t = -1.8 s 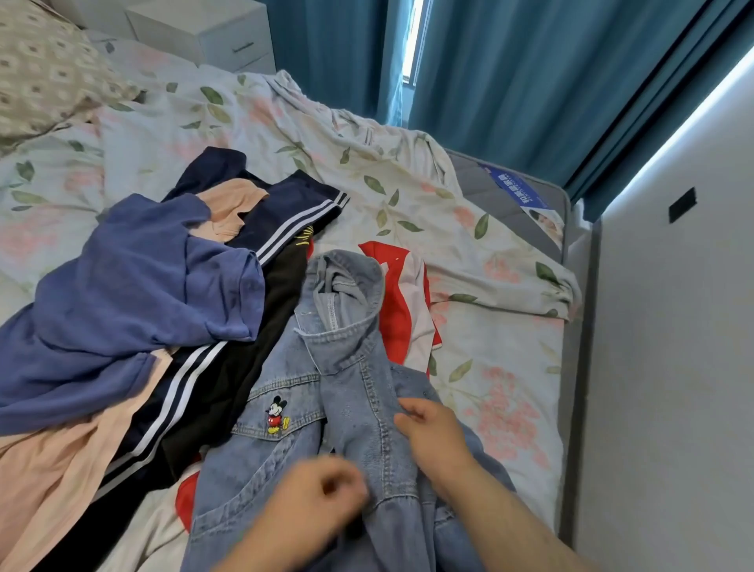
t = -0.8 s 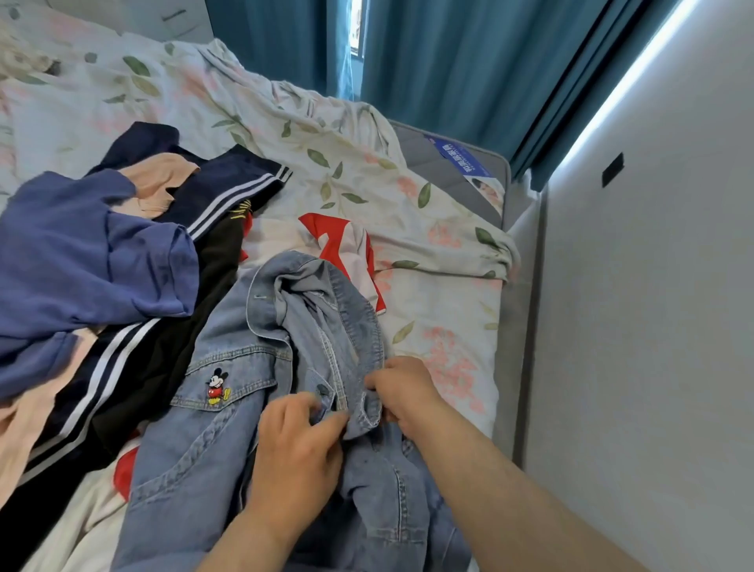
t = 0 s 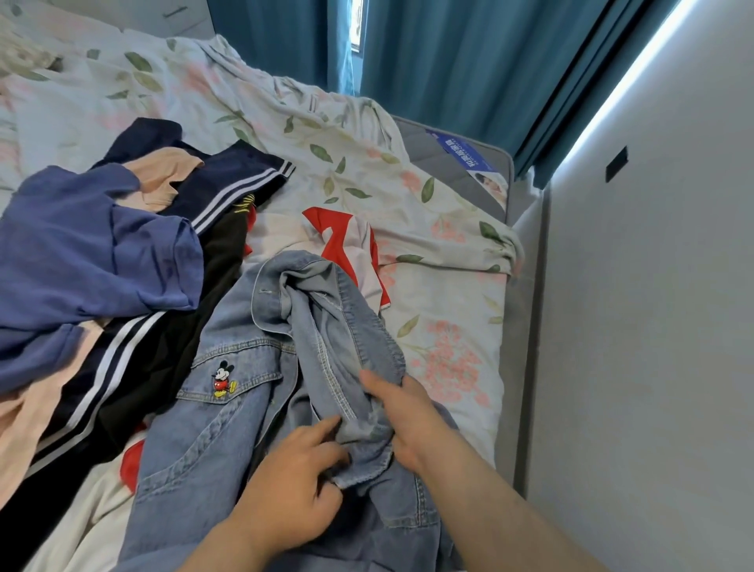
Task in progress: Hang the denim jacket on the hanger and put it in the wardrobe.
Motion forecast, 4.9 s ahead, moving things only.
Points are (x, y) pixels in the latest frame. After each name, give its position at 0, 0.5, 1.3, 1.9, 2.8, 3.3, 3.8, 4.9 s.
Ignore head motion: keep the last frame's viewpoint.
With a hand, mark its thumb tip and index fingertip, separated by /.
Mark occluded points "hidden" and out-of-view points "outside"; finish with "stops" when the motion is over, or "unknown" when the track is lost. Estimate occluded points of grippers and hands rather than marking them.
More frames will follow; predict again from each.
blue denim jacket: (300, 419) (368, 460) hidden hidden hidden hidden hidden hidden
left hand: (335, 484)/(349, 469) (352, 344)/(337, 263) unknown
right hand: (360, 372)/(360, 376) (495, 424)/(484, 320) unknown

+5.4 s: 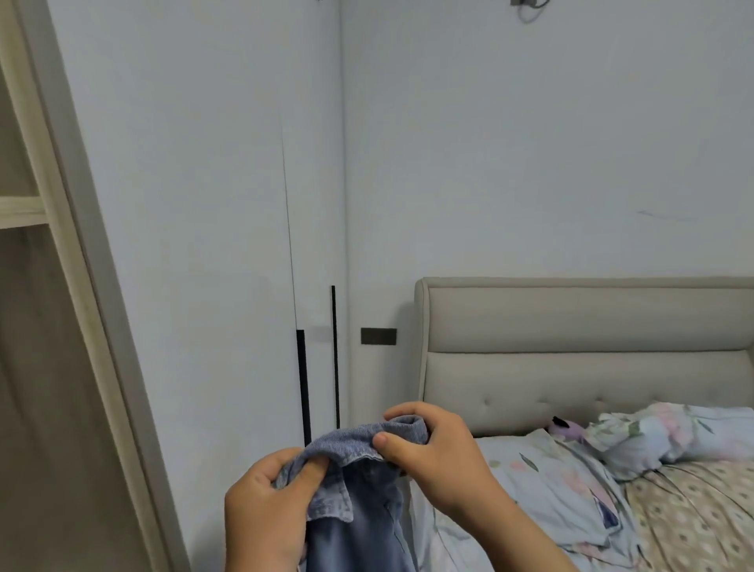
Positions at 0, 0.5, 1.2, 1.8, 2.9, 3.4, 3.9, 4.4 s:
blue denim jacket: (356, 501) (337, 439) (324, 388) (364, 385) (381, 375) (360, 371) (336, 375) (335, 355)
white wardrobe door with black handle: (313, 277) (313, 277) (308, 263) (352, 262) (384, 268) stops
left hand: (325, 452)/(316, 456) (310, 393)/(308, 405) (311, 374)/(309, 386) (353, 375)/(353, 382) (367, 355)/(367, 365) (350, 354)/(353, 347) (330, 365)/(329, 343) (330, 362)/(328, 344)
right hand: (374, 440)/(382, 425) (343, 384)/(347, 376) (297, 346)/(308, 347) (367, 339)/(379, 342) (432, 319)/(436, 319) (356, 350)/(351, 362) (337, 352)/(331, 349) (337, 351)/(324, 345)

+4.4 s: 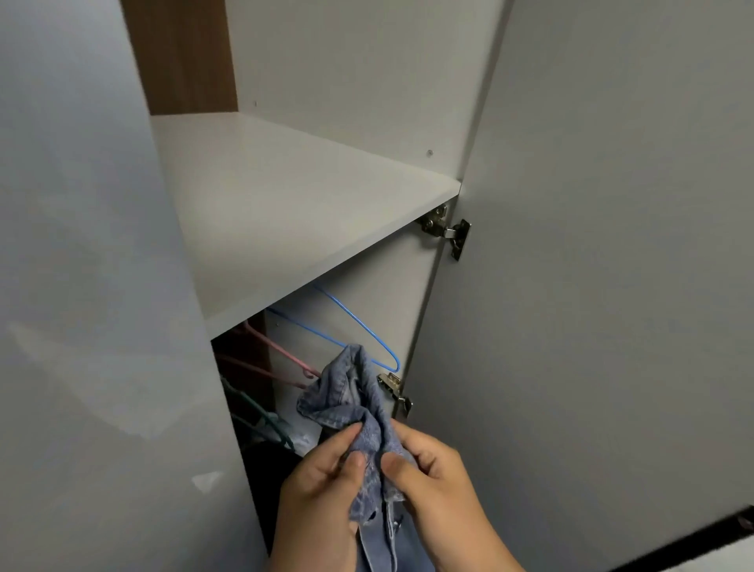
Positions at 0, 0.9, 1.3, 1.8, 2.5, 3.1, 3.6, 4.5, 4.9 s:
blue denim jacket: (368, 460) (367, 515) outside outside outside outside outside (310, 556) (351, 527)
thin dark blue hanger: (324, 321) (324, 321) (324, 321) (324, 321) (324, 321) (324, 321) (324, 321) (313, 323) (302, 291)
left hand: (359, 458)/(366, 422) (373, 531)/(363, 505) outside outside outside outside outside (279, 557)/outside (323, 510)/(332, 534)
right hand: (376, 458)/(355, 422) (375, 509)/(371, 507) outside (344, 565)/outside (307, 423)/(302, 431) (243, 422)/(231, 405) (214, 445)/(208, 462) (367, 365)/(358, 380) (360, 347)/(369, 332)

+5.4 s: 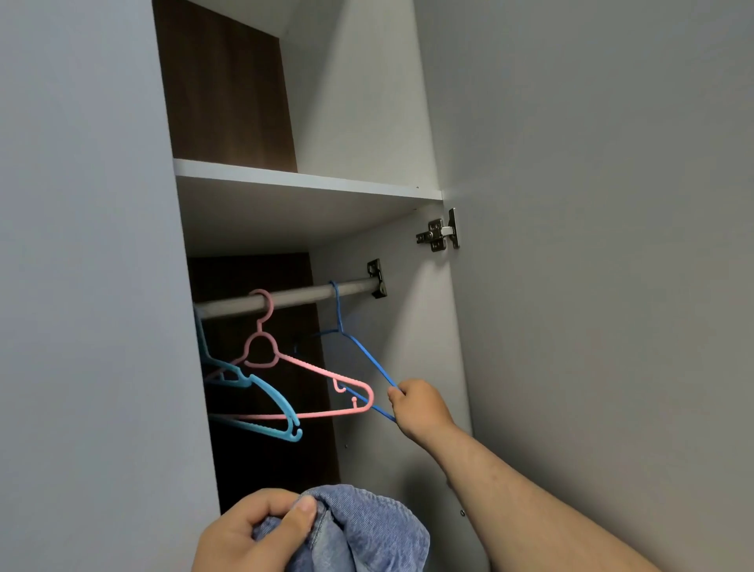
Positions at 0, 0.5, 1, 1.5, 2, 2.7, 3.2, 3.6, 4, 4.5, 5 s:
blue denim jacket: (359, 533) (346, 521) outside outside outside hidden hidden hidden hidden hidden hidden
thin dark blue hanger: (346, 360) (346, 337) (397, 347) (297, 517) outside hidden hidden hidden hidden hidden hidden
left hand: (316, 506)/(319, 526) (361, 487)/(383, 523) outside outside outside unknown
right hand: (394, 386)/(400, 409) (408, 351)/(400, 373) (459, 431)/(440, 452) outside outside unknown

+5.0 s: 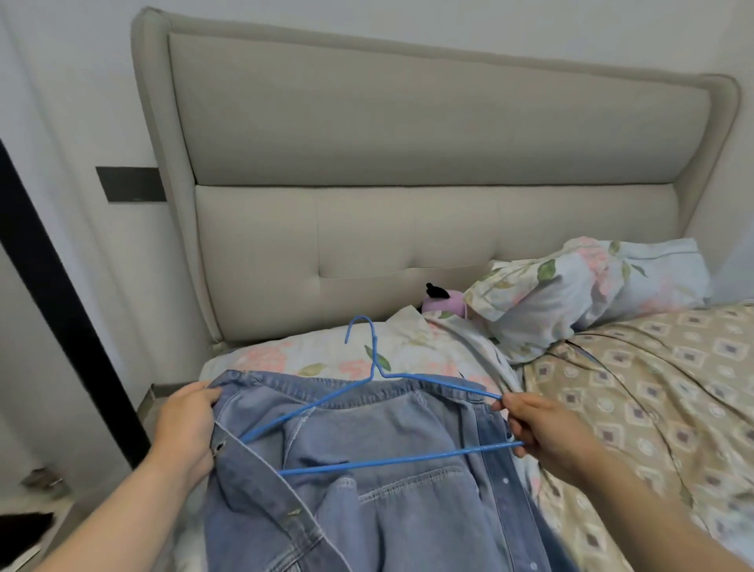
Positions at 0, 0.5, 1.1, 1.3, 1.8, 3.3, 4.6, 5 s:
blue denim jacket: (371, 489) (349, 510) (357, 524) (365, 516) (361, 500) (346, 445) (347, 545) (351, 494)
thin dark blue hanger: (375, 415) (344, 420) (340, 364) stops
left hand: (225, 402)/(232, 389) (277, 389)/(282, 376) (250, 482)/(217, 447) (248, 477)/(238, 468) (251, 433)/(239, 441) (264, 362)/(253, 359) unknown
right hand: (506, 397)/(494, 411) (458, 422)/(450, 439) (436, 454)/(456, 463) (455, 420)/(460, 438) (443, 426)/(445, 442) (410, 372)/(415, 358) outside (384, 506)/(378, 505)

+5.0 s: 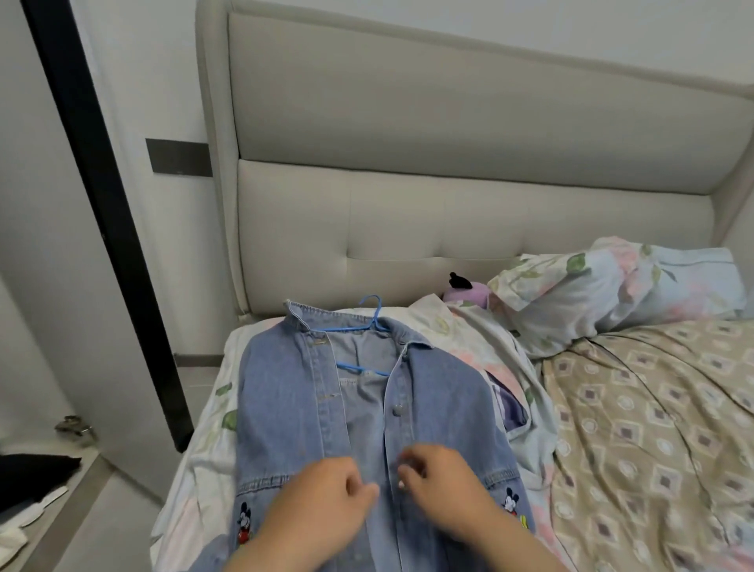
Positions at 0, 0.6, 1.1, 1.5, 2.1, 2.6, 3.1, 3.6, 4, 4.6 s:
blue denim jacket: (371, 448) (360, 396) (359, 404) (362, 406) (350, 397) (352, 398) (352, 399) (354, 409) (357, 416) (355, 419)
left hand: (379, 482)/(354, 499) (325, 399)/(314, 398) (322, 427)/(322, 423) (341, 383)/(322, 389) (325, 356)/(299, 349) (305, 364)/(304, 366) (329, 384)/(321, 373) (334, 393)/(334, 386) (331, 392)/(331, 390) (339, 395)/(335, 382)
right hand: (401, 464)/(395, 465) (396, 414)/(393, 409) (384, 422)/(381, 419) (393, 370)/(387, 371) (363, 365)/(362, 364) (367, 366)/(371, 371) (350, 378)/(348, 369) (346, 394)/(342, 388) stops

